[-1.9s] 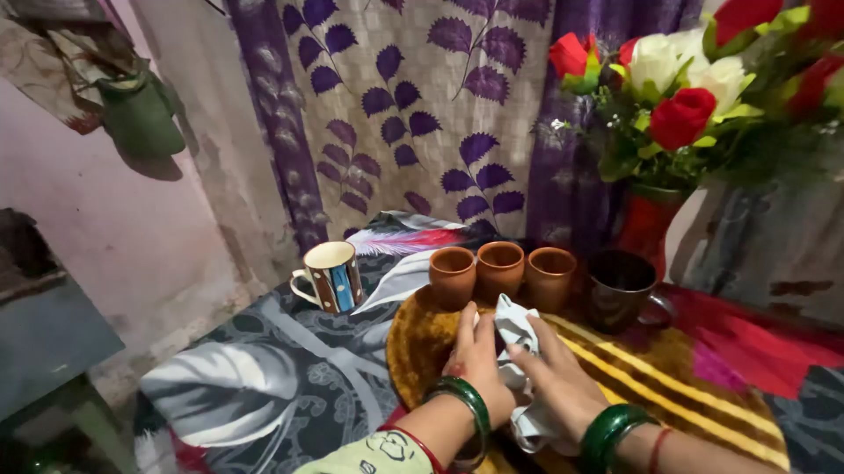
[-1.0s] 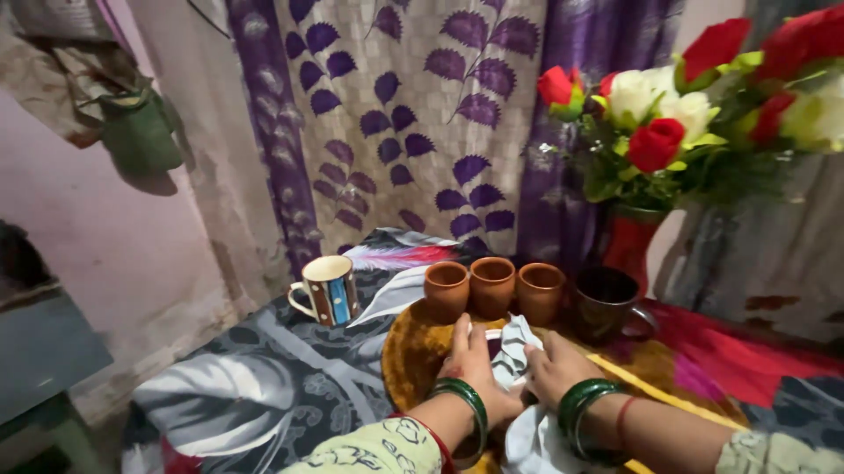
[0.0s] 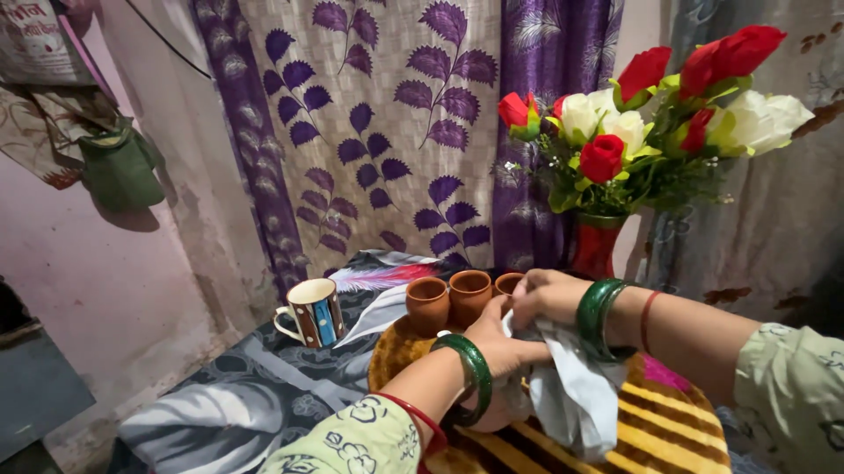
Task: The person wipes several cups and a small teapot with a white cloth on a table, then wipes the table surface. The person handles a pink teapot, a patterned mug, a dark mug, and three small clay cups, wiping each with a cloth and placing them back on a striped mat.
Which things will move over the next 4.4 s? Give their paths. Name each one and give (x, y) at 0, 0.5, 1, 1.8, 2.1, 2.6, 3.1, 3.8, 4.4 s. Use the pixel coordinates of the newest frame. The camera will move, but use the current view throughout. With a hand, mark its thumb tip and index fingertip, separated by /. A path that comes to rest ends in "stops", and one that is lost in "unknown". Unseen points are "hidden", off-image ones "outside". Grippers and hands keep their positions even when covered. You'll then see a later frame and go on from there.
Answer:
small pink teapot: (501, 392) (490, 395) (471, 382) (482, 390) (492, 398) (555, 376) (547, 373) (390, 353) (388, 342)
white cloth: (572, 388) (524, 332) (503, 387) (573, 444) (550, 451) (608, 437) (599, 440) (447, 413) (473, 438)
left hand: (551, 352)/(511, 298) (505, 298)/(475, 286) (497, 414)/(430, 338) (493, 392)/(449, 359) (455, 357)/(456, 384) (532, 363)/(521, 374) (536, 362)/(500, 367) (392, 353)/(355, 392) (407, 345)/(376, 364)
right hand: (516, 318)/(515, 306) (514, 281)/(492, 293) (499, 367)/(518, 346) (567, 428)/(576, 408) (532, 410)/(534, 405) (608, 371)/(600, 373) (593, 370)/(587, 367) (428, 365)/(419, 349) (473, 402)/(469, 403)

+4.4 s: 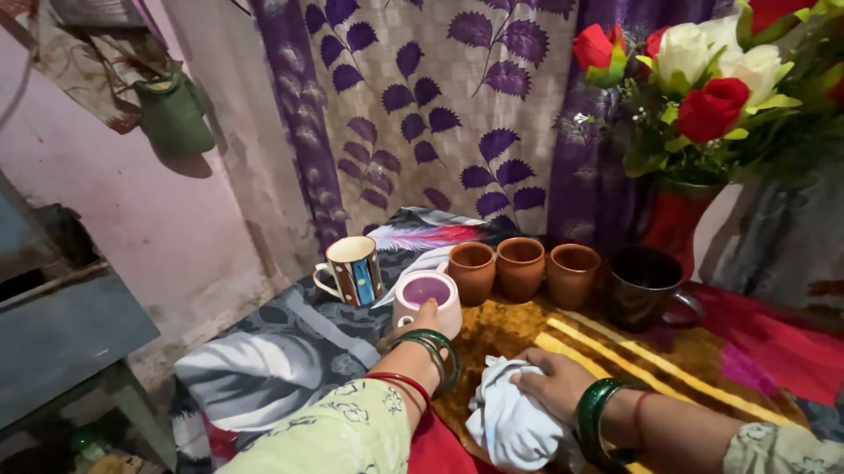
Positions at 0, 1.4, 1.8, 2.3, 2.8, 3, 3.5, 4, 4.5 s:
brown and blue patterned mug: (355, 271) (355, 271) (355, 271) (357, 272) (318, 273) (334, 246) (516, 316) (546, 349) (547, 341)
white cloth: (514, 416) (382, 353) (365, 337) (365, 325) (396, 398) (442, 416) (565, 421) (599, 434) (580, 336)
left hand: (447, 310)/(413, 326) (363, 312)/(372, 322) (342, 287)/(319, 277) (352, 280)/(349, 293) (337, 279)/(352, 305) (353, 259)/(367, 281) (491, 319)/(493, 340) (547, 394)/(501, 320) (555, 368)/(522, 311)
right hand: (517, 378)/(513, 379) (363, 317)/(356, 308) (354, 307)/(341, 296) (358, 287)/(355, 275) (385, 357)/(382, 347) (417, 362)/(421, 367) (535, 359)/(553, 262) (562, 373)/(566, 328) (574, 329)/(586, 315)

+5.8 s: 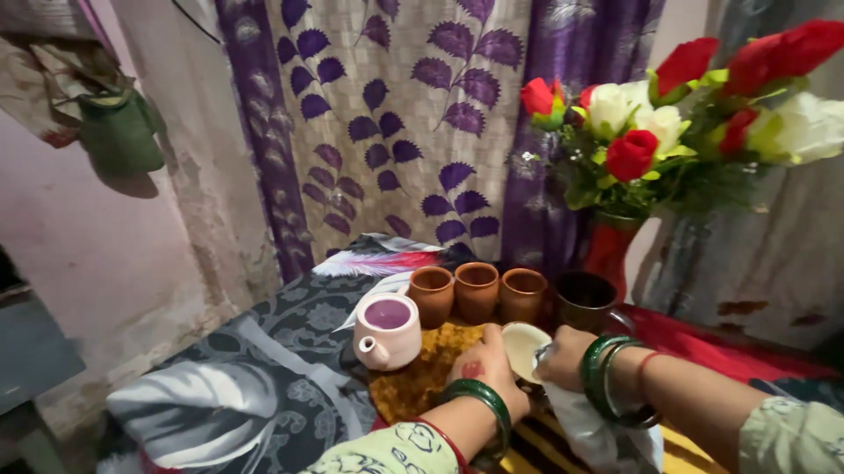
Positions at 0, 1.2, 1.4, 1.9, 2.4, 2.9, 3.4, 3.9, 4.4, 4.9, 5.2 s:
brown and blue patterned mug: (527, 358) (544, 352) (549, 347) (566, 364) (561, 359) (551, 364) (552, 358) (554, 358) (544, 359) (536, 349) (528, 353)
white cloth: (587, 424) (521, 370) (532, 387) (536, 388) (540, 392) (536, 400) (534, 390) (531, 378) (522, 393) (586, 357) (578, 339)
left hand: (524, 393)/(496, 344) (525, 415)/(517, 343) (532, 416)/(534, 345) (526, 397)/(549, 346) (543, 434)/(553, 354) (534, 425)/(526, 341) (533, 427)/(550, 324) (520, 430)/(537, 329) (498, 409)/(524, 326) (509, 407)/(528, 324) (485, 415)/(517, 321)
right hand: (535, 372)/(558, 357) (554, 444)/(509, 380) (560, 410)/(525, 399) (516, 414)/(520, 371) (554, 406)/(553, 399) (541, 425)/(520, 383) (542, 415)/(541, 409) (557, 406)/(536, 401) (508, 411)/(503, 386) (516, 407)/(504, 383) (516, 409)/(499, 399)

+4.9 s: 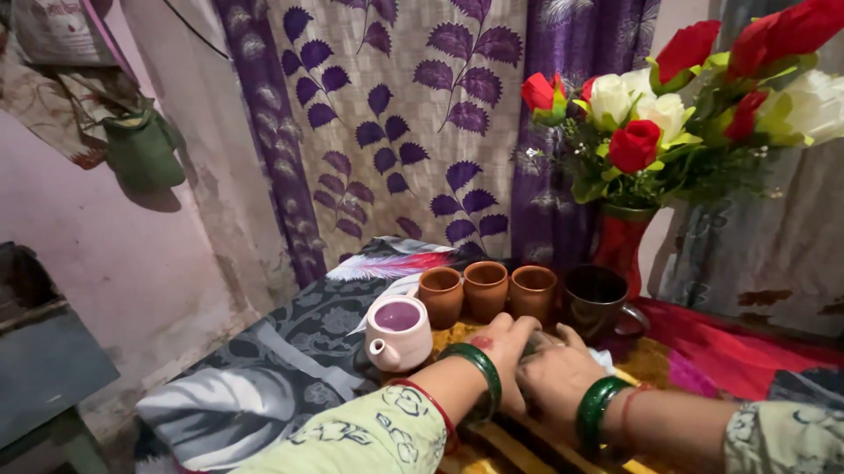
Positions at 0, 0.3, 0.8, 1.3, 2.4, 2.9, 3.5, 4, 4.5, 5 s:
brown and blue patterned mug: (535, 355) (525, 361) (535, 359) (508, 367) hidden (469, 395) (460, 399) (470, 390) (476, 391) (493, 372)
white cloth: (597, 361) (588, 342) (572, 312) (556, 281) (463, 346) (539, 409) (461, 341) (484, 347) (528, 436) (557, 397)
left hand: (519, 413)/(537, 327) (494, 422)/(526, 325) (521, 418)/(544, 330) (521, 364)/(469, 326) (485, 404)/(494, 376) (486, 436)/(488, 409) (494, 428)/(499, 397) (491, 429)/(478, 408) (496, 432)/(484, 407) (506, 376)/(492, 366)
right hand: (527, 413)/(514, 389) (526, 415)/(510, 405) (528, 413)/(512, 387) (577, 307)/(576, 282) (441, 391)/(421, 365) (444, 353)/(442, 351) (441, 367)/(431, 356) (489, 359)/(490, 352) (515, 369)/(510, 388) (535, 359)/(543, 333)

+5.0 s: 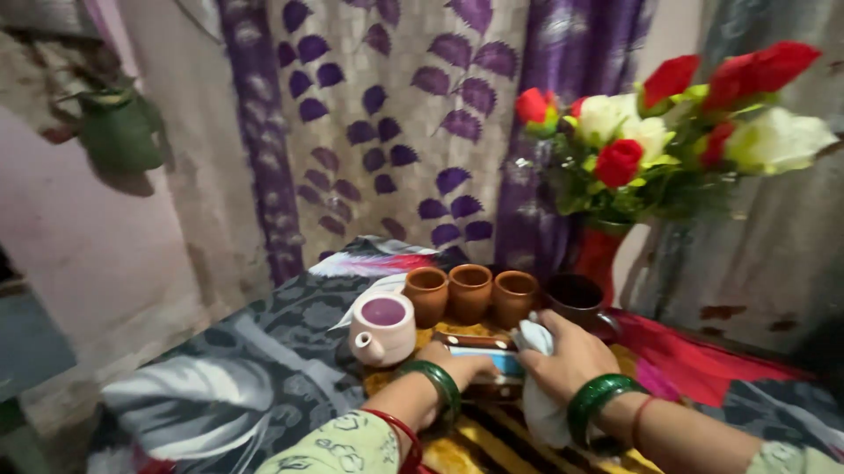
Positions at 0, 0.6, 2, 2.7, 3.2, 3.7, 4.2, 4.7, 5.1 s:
brown and blue patterned mug: (480, 365) (500, 387) (493, 405) (490, 380) (491, 398) (494, 392) (503, 386) (514, 382) (514, 381)
white cloth: (542, 388) (546, 398) (513, 345) (522, 396) (514, 342) (532, 398) (543, 383) (553, 416) (544, 414)
left hand: (494, 368)/(479, 359) (501, 338)/(513, 358) (479, 337)/(481, 360) (477, 341)/(482, 369) (474, 324)/(498, 350) (494, 340)/(481, 374) (497, 339)/(481, 372) (501, 338)/(492, 375) (497, 339)/(489, 375)
right hand: (523, 351)/(530, 328) (513, 414)/(509, 341) (505, 393)/(497, 348) (508, 352)/(512, 340) (512, 409)/(489, 361) (499, 347)/(499, 335) (535, 419)/(531, 354) (528, 393)/(555, 357) (526, 386)/(567, 382)

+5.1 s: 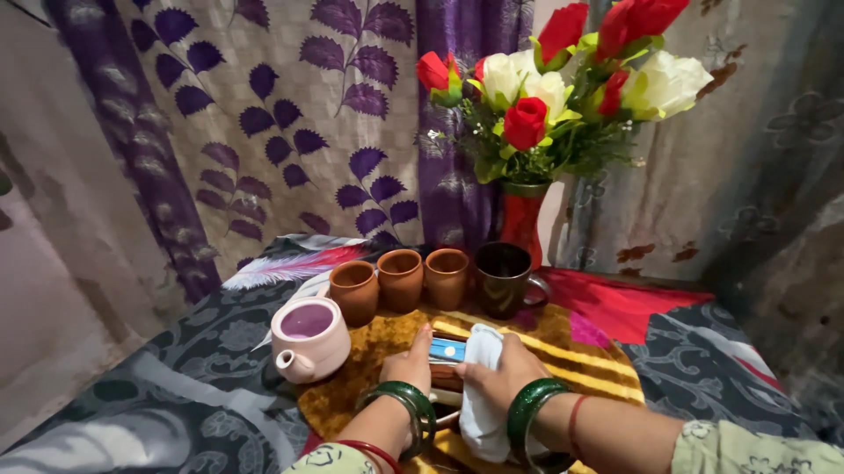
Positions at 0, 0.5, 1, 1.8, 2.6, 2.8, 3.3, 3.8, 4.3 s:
brown and blue patterned mug: (451, 362) (453, 362) (450, 360) (436, 385) (449, 381) (451, 380) (445, 378) (440, 372) (455, 361)
white cloth: (483, 391) (491, 388) (463, 318) (493, 391) (490, 370) (494, 366) (494, 385) (464, 350) (502, 404)
left hand: (427, 324)/(426, 361) (419, 332)/(434, 375) (413, 325)/(414, 364) (404, 322)/(418, 362) (413, 338)/(428, 374) (415, 337)/(429, 369) (417, 331)/(430, 368) (422, 319)/(419, 354) (417, 318)/(423, 352)
right hand: (461, 367)/(501, 352) (465, 372)/(496, 359) (474, 351)/(481, 311) (445, 405)/(409, 336) (436, 381)/(406, 366) (437, 377)/(407, 367) (438, 391)/(414, 331) (466, 405)/(449, 355) (476, 372)/(494, 341)

